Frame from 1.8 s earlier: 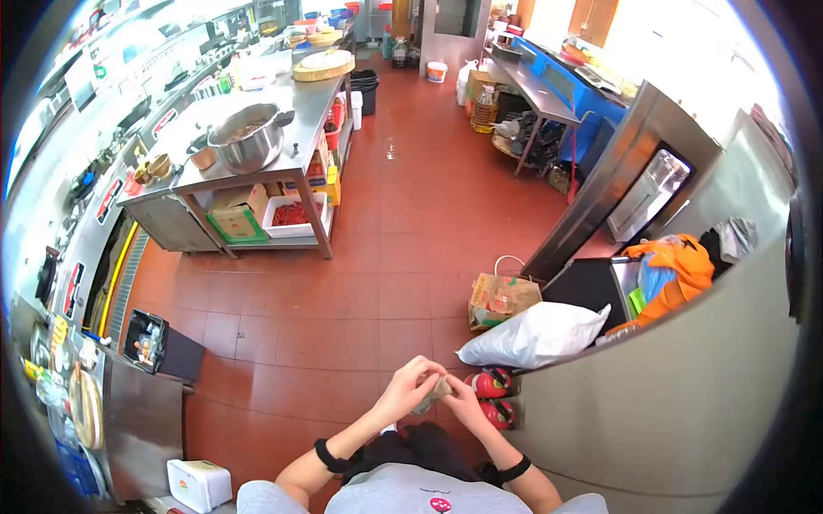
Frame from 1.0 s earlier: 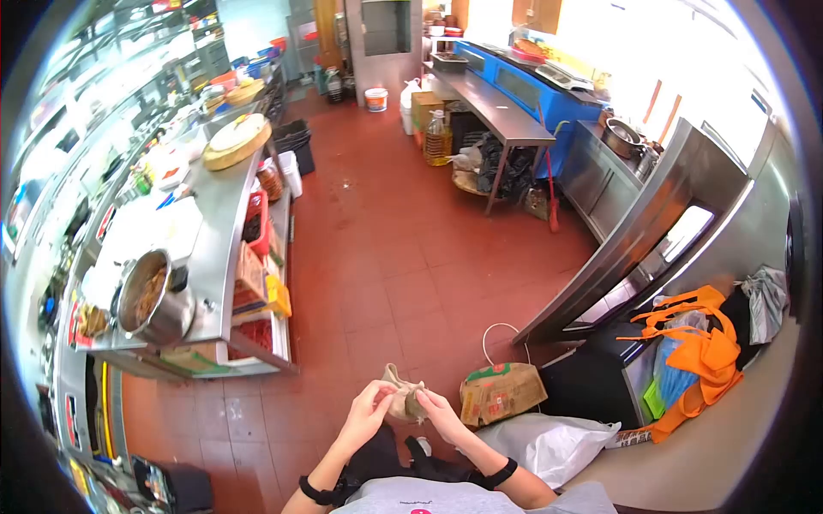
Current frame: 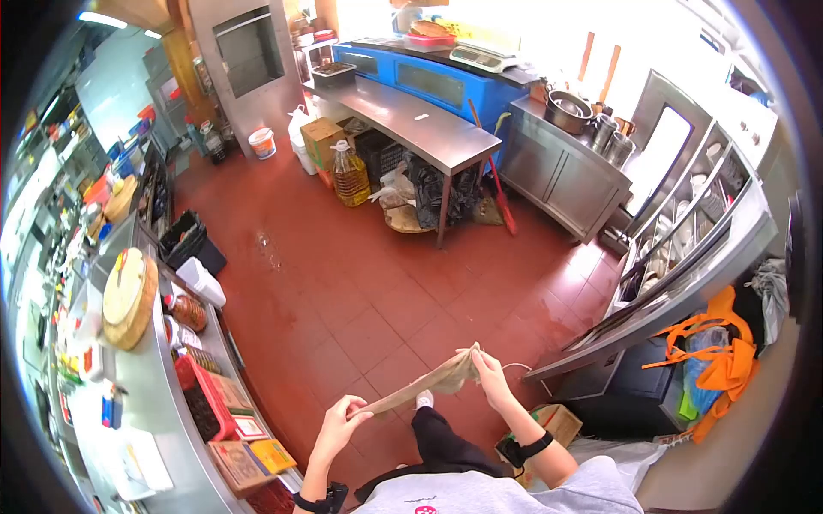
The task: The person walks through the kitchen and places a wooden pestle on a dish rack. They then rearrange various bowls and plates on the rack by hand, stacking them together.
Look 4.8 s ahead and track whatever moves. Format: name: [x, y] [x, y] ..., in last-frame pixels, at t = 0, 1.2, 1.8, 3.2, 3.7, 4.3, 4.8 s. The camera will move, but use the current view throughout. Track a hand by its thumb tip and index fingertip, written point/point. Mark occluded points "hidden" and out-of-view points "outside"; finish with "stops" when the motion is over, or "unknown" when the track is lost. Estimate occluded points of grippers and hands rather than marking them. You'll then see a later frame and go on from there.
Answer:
beige cloth: [427, 383] [412, 199] [425, 197] [452, 183] [458, 189] [450, 190] [452, 168]
left hand: [368, 410]/[363, 406] [414, 171]/[412, 172] [426, 161]/[430, 158] [450, 145]/[454, 163] [444, 156]/[446, 157] [437, 168]/[441, 165] [454, 143]/[455, 150]
right hand: [475, 354]/[460, 354] [405, 182]/[415, 175] [437, 166]/[436, 169] [469, 146]/[475, 152] [469, 166]/[486, 176] [464, 173]/[468, 174] [460, 136]/[466, 138]

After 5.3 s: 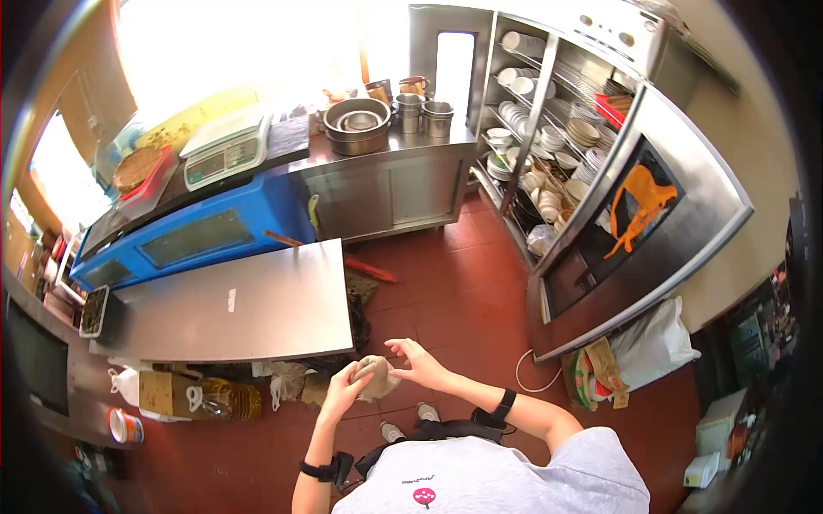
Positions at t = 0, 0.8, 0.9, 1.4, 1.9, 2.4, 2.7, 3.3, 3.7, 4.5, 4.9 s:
beige cloth: [373, 377] [383, 380] [376, 377] [322, 343] stops
left hand: [371, 375]/[368, 374] [351, 378]/[344, 371] [345, 375]/[338, 370] [280, 365]/[263, 356] [282, 432]/[247, 421] [281, 417]/[245, 399] [288, 399]/[263, 382] [257, 499]/[230, 493] outside unknown
right hand: [391, 374]/[386, 347] [394, 381]/[393, 365] [387, 375]/[386, 360] [360, 335]/[361, 325] [439, 358]/[438, 354] [448, 381]/[447, 378] [478, 413]/[480, 412] [456, 412]/[456, 412] [363, 466]/[364, 464] outside outside

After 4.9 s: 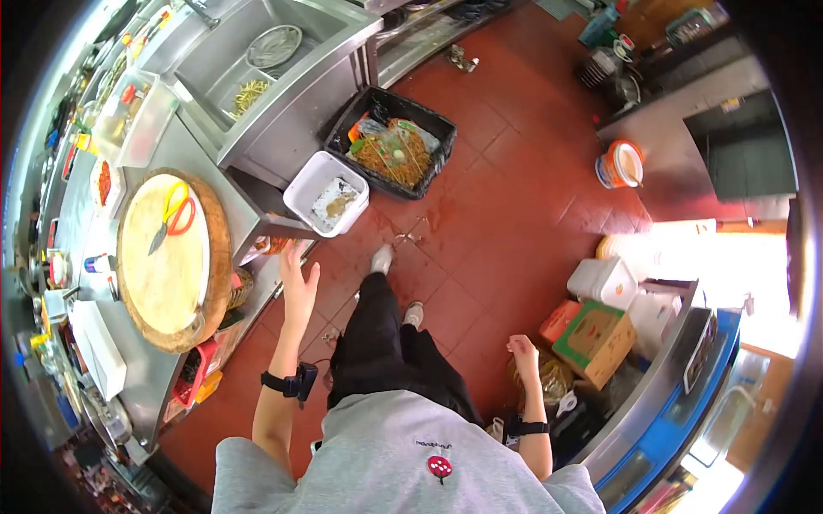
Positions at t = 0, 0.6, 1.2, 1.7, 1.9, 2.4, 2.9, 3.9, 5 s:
left hand: [316, 264]/[303, 240] [328, 131]/[319, 119] [324, 122]/[317, 114] [322, 125]/[317, 120] [327, 127]/[324, 120] [386, 149]/[390, 114] [522, 291]/[530, 286] unknown
right hand: [514, 342]/[512, 340] [506, 225]/[504, 225] [502, 222]/[500, 221] [500, 226]/[498, 227] [498, 232]/[496, 235] [492, 306]/[492, 305] [423, 442]/[423, 442] unknown

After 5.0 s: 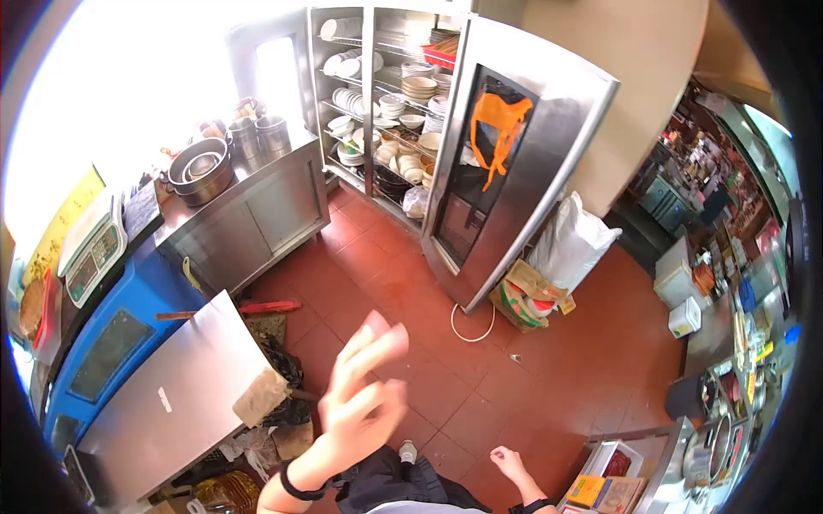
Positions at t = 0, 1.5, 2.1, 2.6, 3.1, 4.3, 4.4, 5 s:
left hand: [400, 396]/[399, 380] [351, 249]/[352, 249] [322, 216]/[320, 224] [338, 202]/[330, 207] [366, 219]/[371, 209] [372, 210]/[369, 207] [373, 211]/[371, 209] [373, 198]/[372, 200]
right hand: [490, 456]/[491, 454] [424, 250]/[427, 254] [383, 220]/[385, 220] [375, 210]/[381, 215] [374, 213]/[382, 208] [393, 218]/[399, 216] [394, 219]/[399, 217] [404, 209]/[406, 208]

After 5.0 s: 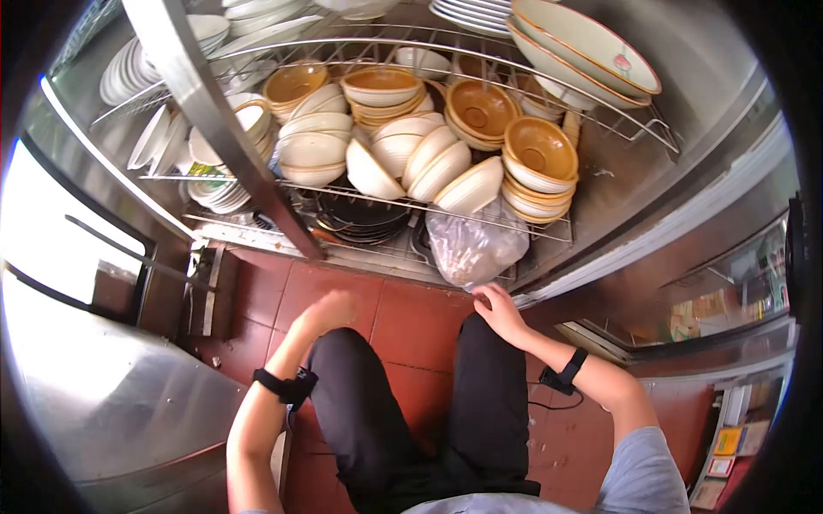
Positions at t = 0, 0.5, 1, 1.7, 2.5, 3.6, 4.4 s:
wooden pestle: [571, 127] [571, 127] [571, 127] [571, 127] [573, 116] [575, 122] [596, 151]
left hand: [359, 312]/[359, 313] [508, 180]/[494, 190] [533, 186]/[518, 160] [549, 191]/[517, 144] [547, 216]/[544, 163] [520, 245]/[542, 206] [520, 238]/[548, 201]
right hand: [476, 303]/[476, 295] [550, 187]/[577, 169] [553, 160]/[573, 152] [573, 162]/[579, 156] [567, 118]/[568, 113] [570, 102]/[573, 96] [605, 150]/[615, 134]

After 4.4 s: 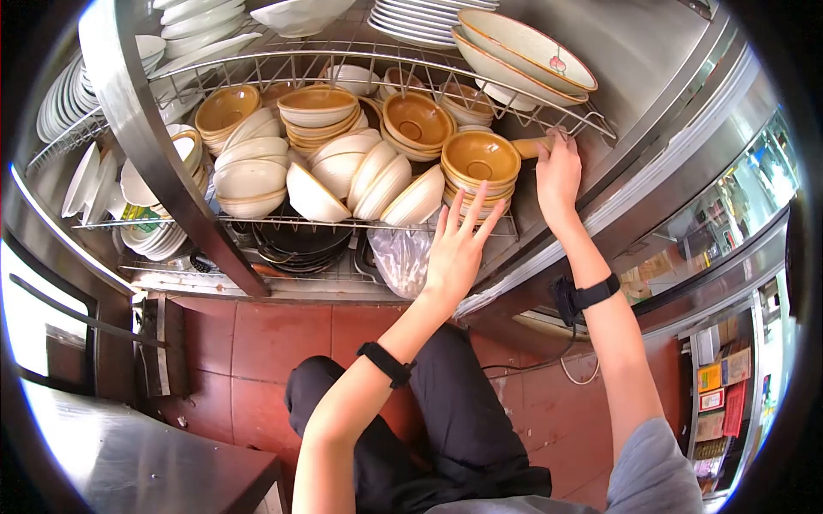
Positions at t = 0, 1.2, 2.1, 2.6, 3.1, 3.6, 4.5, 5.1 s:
wooden pestle: [532, 148] [423, 253] [416, 293] [415, 299] [410, 309] [413, 308] [406, 313] [397, 317]
left hand: [472, 240]/[497, 200] [430, 217]/[429, 222] [429, 262]/[426, 259] [429, 271]/[424, 267] [423, 281]/[419, 280] [429, 279]/[423, 279] [425, 286]/[414, 287] [413, 291]/[408, 290]
right hand: [542, 145]/[551, 129] [502, 187]/[503, 181] [463, 127]/[464, 136] [456, 128]/[458, 141] [456, 126]/[458, 136] [453, 127]/[460, 135] stops

